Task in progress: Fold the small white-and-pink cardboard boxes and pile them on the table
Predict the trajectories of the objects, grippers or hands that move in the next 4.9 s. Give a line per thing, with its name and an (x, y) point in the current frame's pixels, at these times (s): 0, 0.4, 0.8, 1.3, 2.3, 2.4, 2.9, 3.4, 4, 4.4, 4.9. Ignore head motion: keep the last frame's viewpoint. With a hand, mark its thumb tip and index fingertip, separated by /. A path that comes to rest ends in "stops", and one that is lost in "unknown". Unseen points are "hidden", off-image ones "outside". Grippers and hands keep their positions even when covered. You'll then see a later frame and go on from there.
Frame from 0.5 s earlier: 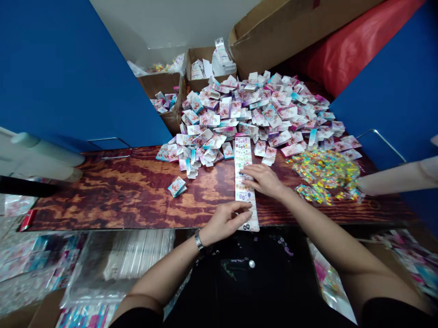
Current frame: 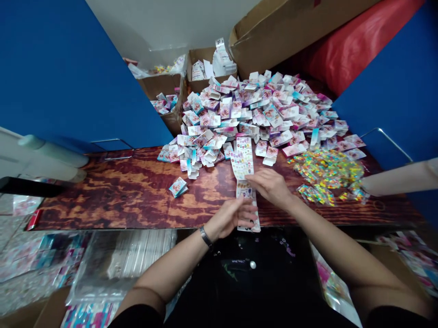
white printed paper strip: (242, 169) (245, 191) (233, 185) (249, 195) (263, 195) (265, 196) (269, 195) (269, 192) (266, 192) hidden hidden
left hand: (244, 193)/(254, 202) (240, 184)/(247, 188) (240, 206)/(243, 185) (250, 197)/(253, 199) (244, 196)/(245, 191) (242, 195)/(244, 189) (216, 148)/(216, 135) (220, 195)/(225, 188) (220, 195)/(220, 179) (233, 198)/(235, 184) (236, 198)/(236, 183)
right hand: (249, 183)/(243, 181) (257, 183)/(248, 179) (243, 201)/(234, 196) (255, 192)/(253, 192) (267, 196)/(262, 194) (267, 194)/(263, 193) (275, 195)/(273, 193) (277, 194)/(270, 190) (272, 192)/(269, 189) (247, 190)/(241, 189) (243, 192)/(236, 188)

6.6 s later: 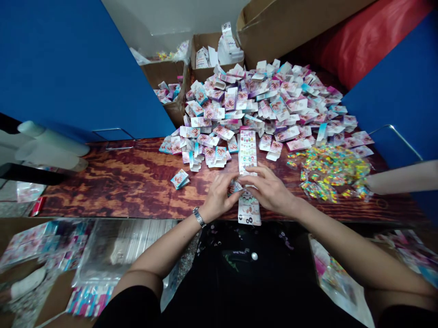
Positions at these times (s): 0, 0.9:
right hand: (249, 188)/(239, 183) (242, 183)/(242, 177)

